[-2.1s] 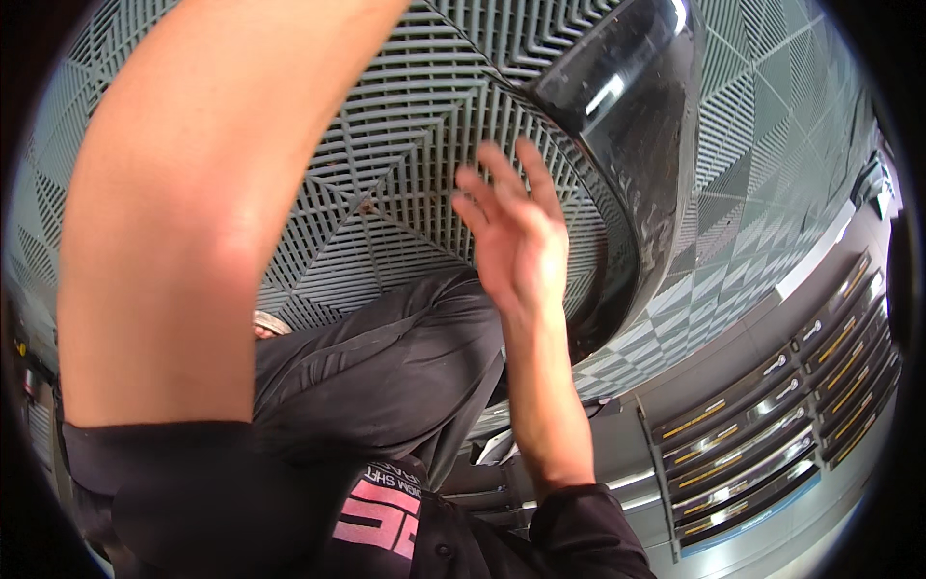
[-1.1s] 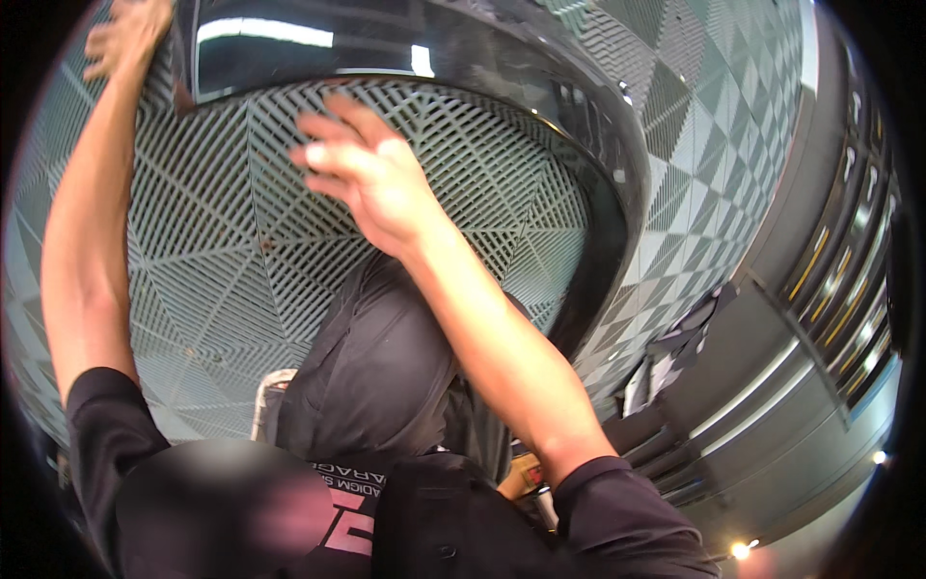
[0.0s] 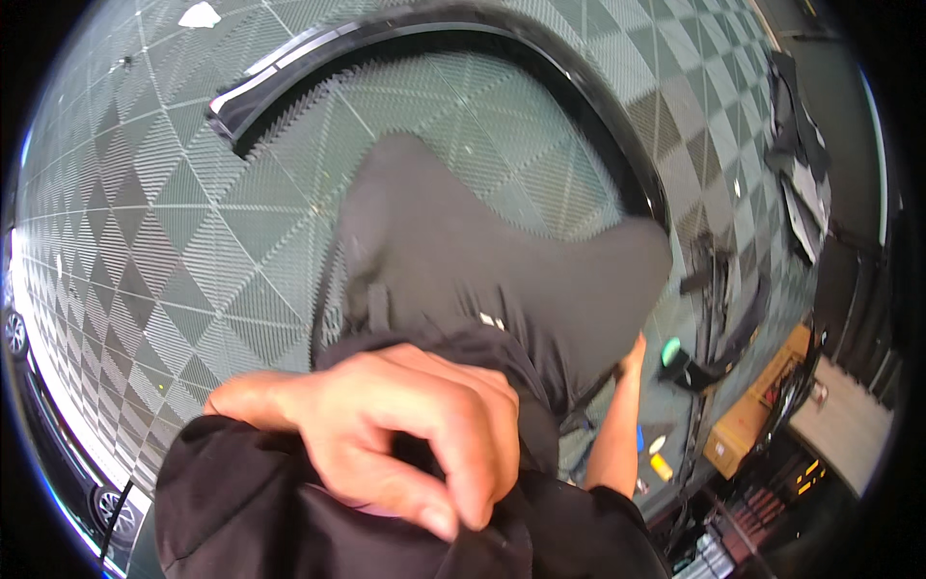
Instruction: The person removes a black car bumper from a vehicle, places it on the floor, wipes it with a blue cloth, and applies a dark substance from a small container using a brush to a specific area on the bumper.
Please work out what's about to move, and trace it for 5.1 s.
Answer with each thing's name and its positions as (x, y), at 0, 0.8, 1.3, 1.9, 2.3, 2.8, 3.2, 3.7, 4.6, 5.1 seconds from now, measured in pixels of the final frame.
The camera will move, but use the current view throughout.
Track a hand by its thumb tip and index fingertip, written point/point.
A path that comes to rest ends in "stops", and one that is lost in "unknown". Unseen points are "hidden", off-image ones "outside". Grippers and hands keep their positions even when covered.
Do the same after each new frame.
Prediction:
left hand: (470, 546)/(477, 529) (363, 189)/(362, 191) (295, 174)/(269, 159) stops
right hand: (624, 323)/(621, 315) (588, 171)/(590, 183) (358, 88)/(347, 99) (316, 69)/(304, 72) (340, 77)/(309, 82) (320, 87)/(304, 95) (316, 89)/(307, 93) (317, 90)/(305, 96) (300, 139)/(301, 130) (517, 330)/(514, 301)

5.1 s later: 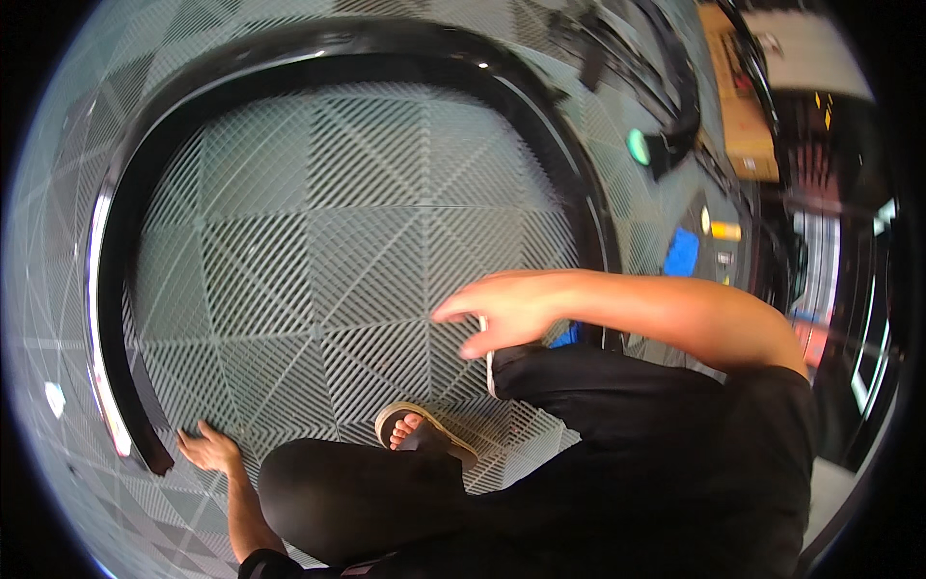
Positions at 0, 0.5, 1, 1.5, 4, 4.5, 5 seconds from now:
small metal paint can: (723, 258) (723, 258) (723, 258) hidden (725, 322) (707, 231) (629, 137)
round can lid, red top and black underside: hidden hidden hidden hidden (736, 336) (718, 242) (651, 153)
small pale pointed applicator: hidden hidden hidden hidden hidden (714, 244) (647, 158)
left hand: (198, 420)/(176, 430) (258, 337)/(263, 336) (528, 363)/(509, 303) (626, 215)/(626, 173) (694, 221)/(673, 203) (537, 89)/(521, 93) (310, 149)/(258, 158)
right hand: (473, 356)/(443, 320) (706, 431)/(668, 420) (608, 563)/(591, 552) (680, 521)/(676, 531) (725, 339)/(734, 334) (702, 248)/(717, 237) (622, 175)/(653, 135)

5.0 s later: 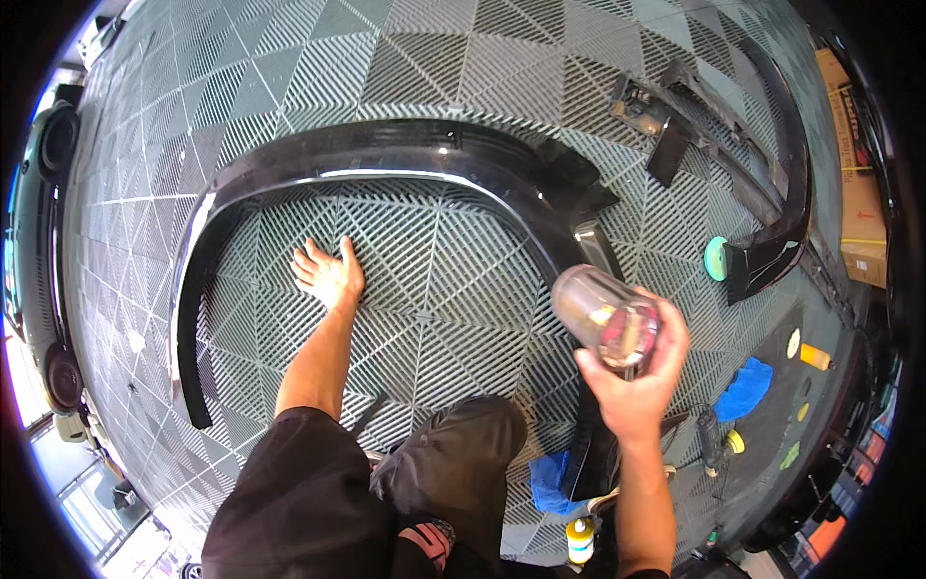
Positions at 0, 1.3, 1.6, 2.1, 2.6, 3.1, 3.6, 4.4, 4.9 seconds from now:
small metal paint can: (598, 311) (452, 252) stops
round can lid, red top and black underside: (628, 334) (448, 252) (448, 252) (455, 256) (457, 255) (451, 253) (430, 235) (362, 248) (364, 247)
small pale pointed applicator: (629, 334) (469, 251) (520, 284) (512, 318) (510, 335) (517, 332) (512, 329) (477, 256) (469, 249)
left hand: (346, 240)/(305, 242) (356, 241)/(310, 241) (349, 243)/(305, 242) (440, 281)/(462, 232) (440, 273)/(459, 228) (447, 275)/(454, 228) (441, 249)/(429, 225) (352, 247)/(358, 248) (304, 244)/(281, 218)
right hand: (581, 355)/(657, 298) (470, 261)/(481, 258) (518, 294)/(526, 287) (524, 325)/(532, 313) (521, 344)/(528, 332) (529, 339)/(534, 332) (523, 333)/(531, 321) (484, 267)/(494, 254) (478, 266)/(485, 254)

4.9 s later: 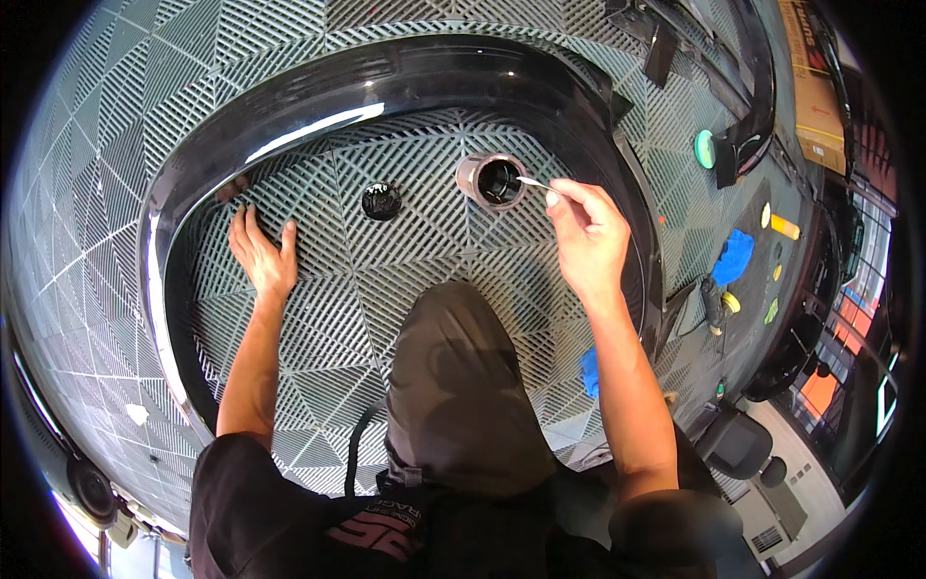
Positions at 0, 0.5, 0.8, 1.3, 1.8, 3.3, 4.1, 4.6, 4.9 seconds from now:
small pale pointed applicator: (534, 182) (499, 179) (494, 178) (490, 176) (490, 175) (542, 190) (555, 183) (535, 42) (505, 44)
right hand: (550, 199)/(554, 185) (509, 192)/(517, 183) (504, 189)/(509, 180) (498, 186)/(503, 179) (497, 185)/(502, 179) (554, 199)/(565, 176) (573, 188)/(578, 172) (554, 49)/(560, 36) (517, 48)/(522, 37)

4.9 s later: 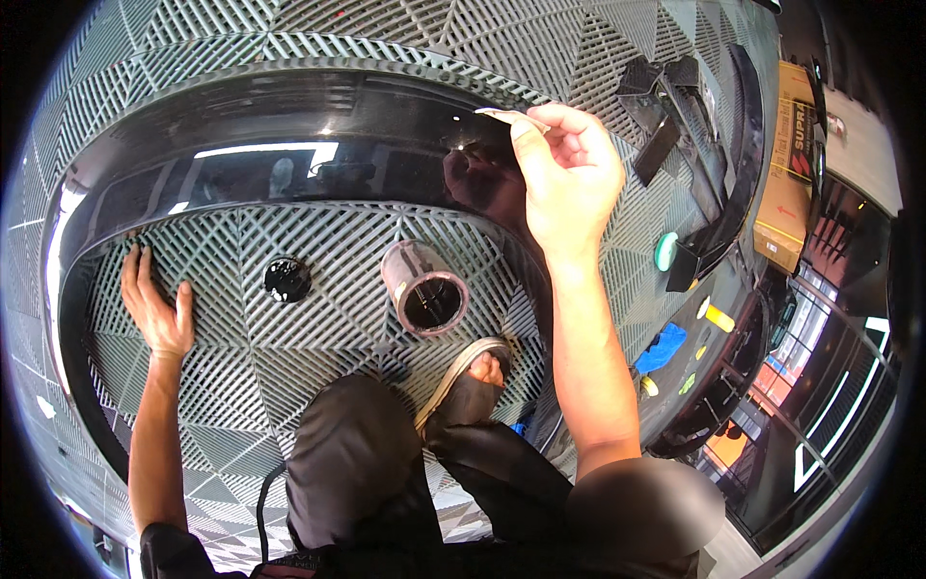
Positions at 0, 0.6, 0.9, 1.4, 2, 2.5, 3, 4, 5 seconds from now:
right hand: (518, 127)/(530, 114) (501, 129)/(513, 117) stops

